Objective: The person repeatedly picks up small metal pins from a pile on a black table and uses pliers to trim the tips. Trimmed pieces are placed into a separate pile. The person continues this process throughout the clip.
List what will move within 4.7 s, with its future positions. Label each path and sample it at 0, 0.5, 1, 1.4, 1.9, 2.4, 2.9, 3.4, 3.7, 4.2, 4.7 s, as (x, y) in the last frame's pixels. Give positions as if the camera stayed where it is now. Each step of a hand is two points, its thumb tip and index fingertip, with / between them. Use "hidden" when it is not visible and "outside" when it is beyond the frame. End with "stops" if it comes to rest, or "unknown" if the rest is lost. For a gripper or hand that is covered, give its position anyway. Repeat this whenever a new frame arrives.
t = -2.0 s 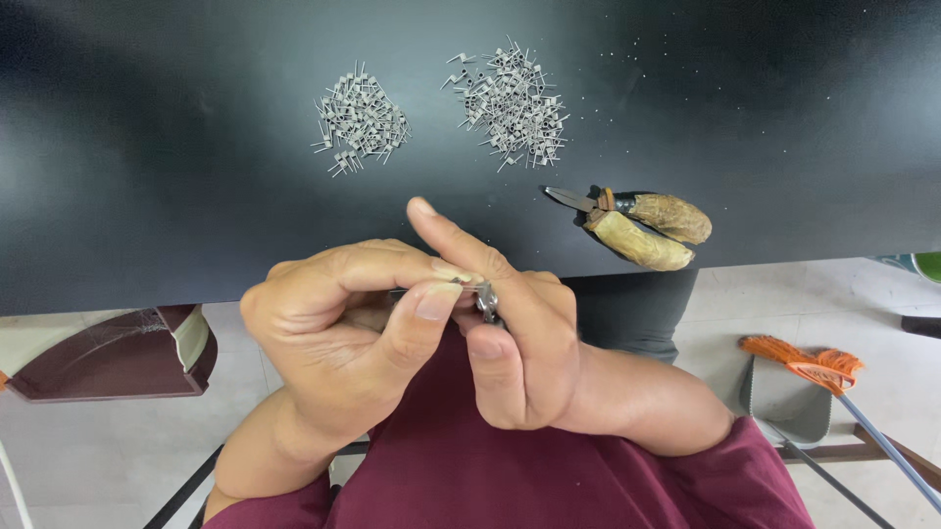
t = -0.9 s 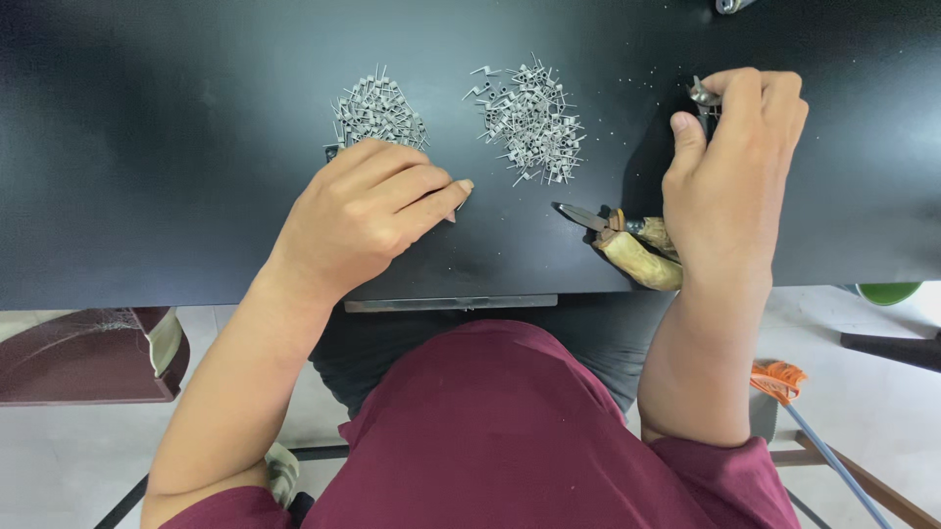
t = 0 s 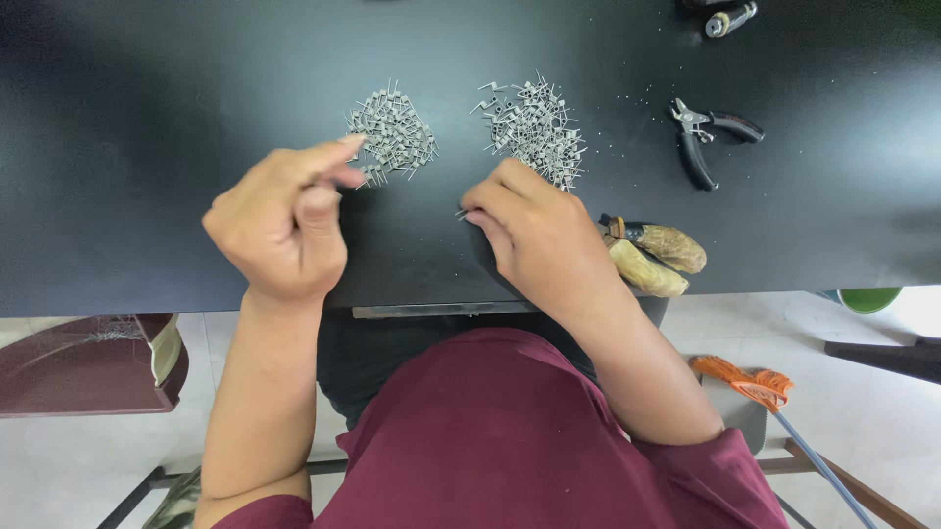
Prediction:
pliers with tape-wrapped handles: (635, 247) (635, 247) (635, 247) (635, 247) (635, 247) (641, 252) (538, 322) (525, 320) (522, 314) (524, 337) (518, 336)
awl-like tool with tape-wrapped handle: hidden hidden hidden hidden (430, 321) (402, 274) (406, 278) (395, 291) (369, 296) (390, 309) (387, 316)
small two-legged metal pin: hidden hidden hidden hidden (492, 292) (464, 240) (462, 238) (463, 251) (451, 253) (466, 268) (462, 269)
left hand: (312, 191)/(354, 144) (295, 172)/(346, 147) (302, 174)/(352, 153) (322, 178)/(369, 160) (483, 314)/(483, 260) (455, 244)/(456, 240) (460, 264)/(464, 234) (460, 282)/(461, 250) (438, 275)/(451, 260) (455, 293)/(467, 265) (435, 273)/(464, 264)
right hand: (479, 208)/(472, 212) (514, 82)/(504, 71) (499, 74)/(503, 75) (501, 126)/(494, 129) (496, 294)/(507, 286) (604, 262)/(640, 212) (500, 342)/(491, 290) (520, 339)/(481, 276) (522, 335)/(483, 262) (521, 354)/(478, 291) (518, 365)/(457, 305)

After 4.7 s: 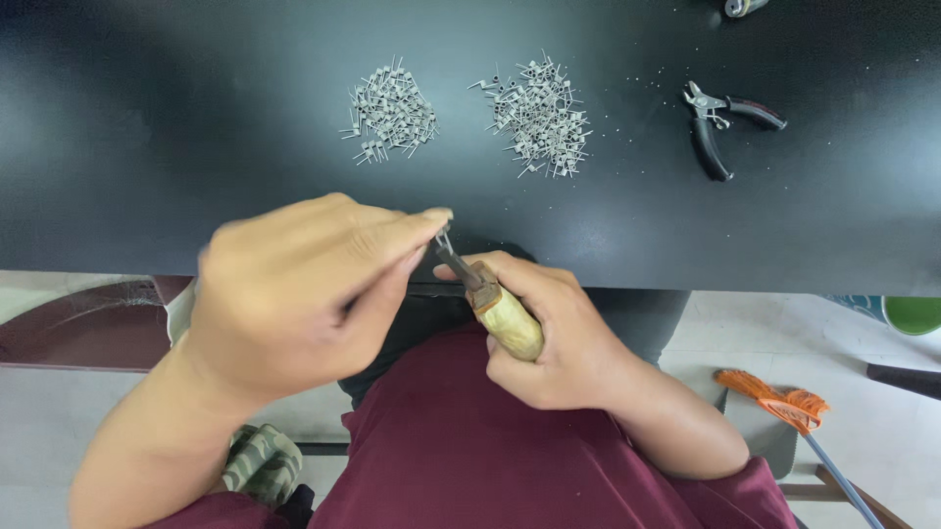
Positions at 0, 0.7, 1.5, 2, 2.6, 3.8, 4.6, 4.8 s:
pliers with tape-wrapped handles: (497, 307) (527, 291) (548, 366) (544, 386) (541, 416) (500, 275) (500, 293) (500, 296)
awl-like tool with tape-wrapped handle: (359, 272) (354, 281) hidden hidden (404, 407) (360, 237) (341, 242) (345, 240)
small two-legged metal pin: (443, 235) (439, 241) (427, 401) (442, 438) (442, 486) (447, 214) (445, 221) (442, 223)
left hand: (405, 230)/(436, 224) (421, 257)/(423, 228) (418, 397)/(414, 387) (439, 442)/(450, 414) (442, 485)/(444, 473) (432, 230)/(441, 200) (431, 206)/(427, 218) (428, 207)/(427, 216)
right hand: (503, 342)/(442, 276) (534, 327)/(475, 260) (516, 356)/(508, 294) (522, 349)/(502, 324) (517, 411)/(498, 364) (504, 304)/(454, 237) (490, 333)/(436, 268) (487, 340)/(432, 273)

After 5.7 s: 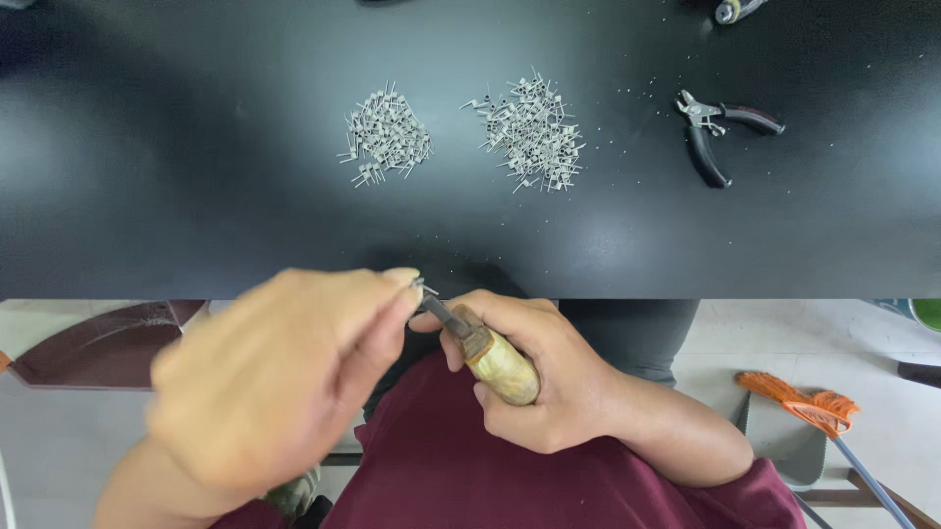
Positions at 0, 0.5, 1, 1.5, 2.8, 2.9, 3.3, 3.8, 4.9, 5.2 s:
black-handled flush cutters: (710, 121) (710, 121) (710, 121) (710, 121) (710, 121) (710, 121) (710, 121) (710, 121) (728, 182) (500, 325)
pliers with tape-wrapped handles: (493, 357) (502, 365) (504, 375) (501, 362) (497, 387) (503, 383) (647, 284) (671, 233) stops
awl-like tool with tape-wrapped handle: (327, 323) (326, 356) (346, 362) (332, 350) (342, 334) (330, 325) (358, 312) (370, 303) hidden hidden
small two-legged metal pin: (425, 287) (438, 319) (450, 327) (440, 307) (458, 301) (435, 310) (448, 313) (444, 311) (444, 290) (462, 296)
left hand: (392, 310)/(406, 278) (412, 326)/(418, 317) (425, 333)/(418, 344) (405, 316)/(401, 331) (402, 332)/(406, 349) (406, 325)/(410, 342) (447, 296)/(444, 318) (448, 294)/(442, 313) (430, 295)/(429, 286) (445, 298)/(447, 285)
right hand: (491, 390)/(422, 333) (468, 368)/(457, 299) (490, 381)/(446, 318) (495, 373)/(449, 308) (479, 406)/(450, 334) (491, 401)/(453, 321) (606, 294)/(635, 264) (648, 230)/(678, 182) (754, 208)/(675, 169) (514, 365)/(435, 233)

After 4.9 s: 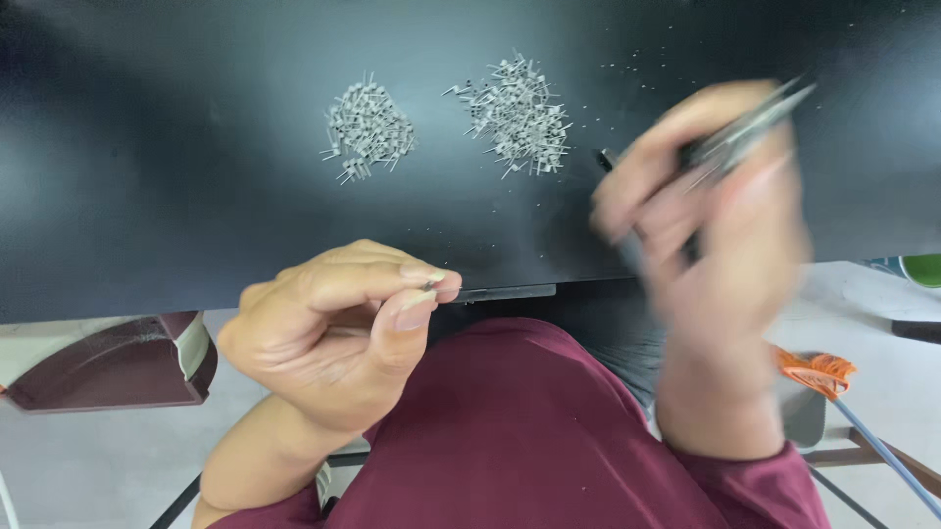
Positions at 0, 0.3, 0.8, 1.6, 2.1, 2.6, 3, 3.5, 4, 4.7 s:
black-handled flush cutters: (720, 151) (497, 314) (489, 320) (482, 314) (481, 305) (520, 252) (705, 75) (696, 81) (711, 83) (711, 83)
awl-like tool with tape-wrapped handle: hidden hidden hidden hidden hidden hidden hidden hidden (378, 198) (311, 203)
small two-legged metal pin: (438, 284) (457, 289) (458, 297) (457, 288) (454, 275) (430, 225) (417, 198) (413, 195) (407, 197) hidden
left hand: (424, 290)/(422, 281) (439, 292)/(441, 278) (438, 300)/(438, 288) (433, 287)/(434, 283) (436, 275)/(435, 273) (435, 254)/(432, 246) (400, 182)/(411, 189) (399, 181)/(404, 183) (391, 204)/(370, 178) (360, 170)/(344, 146)
right hand: (750, 175)/(665, 142) (515, 355)/(425, 226) (490, 367)/(426, 228) (473, 333)/(429, 244) (470, 324)/(426, 235) (508, 276)/(458, 192) (676, 92)/(707, 69) (678, 108)/(685, 62) (442, 231)/(434, 232) (446, 221)/(424, 213)

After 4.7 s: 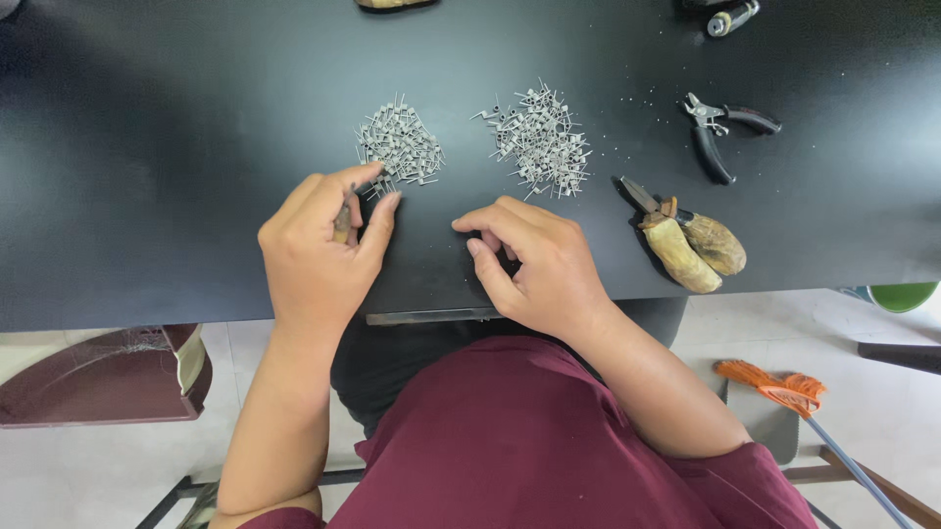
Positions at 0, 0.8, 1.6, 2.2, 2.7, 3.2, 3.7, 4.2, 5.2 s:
pliers with tape-wrapped handles: (676, 234) (676, 234) (676, 234) (676, 234) (676, 234) (676, 234) (676, 234) (676, 234) (531, 340)
awl-like tool with tape-wrapped handle: (344, 219) (332, 215) (331, 204) (345, 169) (334, 195) (321, 239) (483, 390) (477, 396) (437, 351)
small two-legged metal pin: hidden hidden hidden hidden hidden hidden (539, 362) (545, 356) (495, 312)
left hand: (392, 188)/(380, 165) (422, 221)/(369, 154) (435, 228)/(366, 149) (448, 196)/(384, 124) (430, 206)/(372, 143) (376, 204)/(350, 161) (529, 385)/(541, 342) (539, 390)/(550, 361) (491, 342)/(497, 315)
right hand: (475, 240)/(455, 233) (484, 233)/(467, 234) (491, 93)/(512, 86) (514, 86)/(518, 93) (515, 105)/(504, 105) (582, 150)/(580, 162) (547, 360)/(560, 351) (541, 359)/(561, 331) (546, 388)/(510, 341)

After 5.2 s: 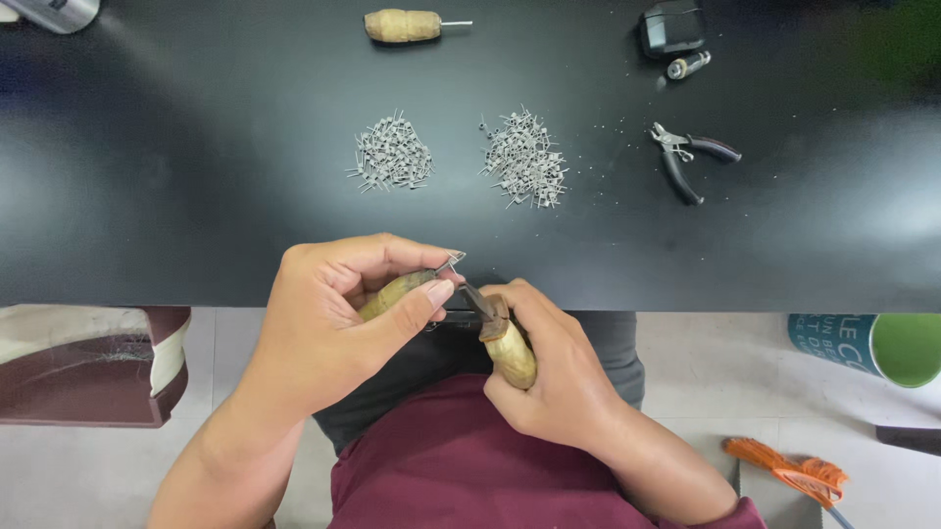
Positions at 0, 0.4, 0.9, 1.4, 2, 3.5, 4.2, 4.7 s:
pliers with tape-wrapped handles: (503, 339) (498, 336) (511, 347) (504, 349) (493, 352) (533, 391) (537, 411) (530, 432)
awl-like tool with tape-wrapped handle: (394, 294) (372, 300) (384, 311) (383, 301) (367, 309) hidden (419, 403) (413, 418)
small two-legged metal pin: (453, 262) (446, 277) (463, 284) (457, 278) (438, 294) (431, 424) (450, 453) (447, 480)
left hand: (446, 289)/(455, 267) (430, 291)/(446, 279) (448, 299)/(460, 291) (441, 294)/(458, 264) (424, 298)/(448, 289) (433, 413)/(422, 409) (452, 451)/(455, 433) (451, 477)/(448, 471)
right hand: (508, 367)/(473, 313) (507, 369)/(461, 293) (514, 371)/(474, 302) (508, 373)/(467, 309) (498, 376)/(454, 314) (526, 354)/(501, 337) (515, 401)/(501, 362) (535, 377)/(497, 389)

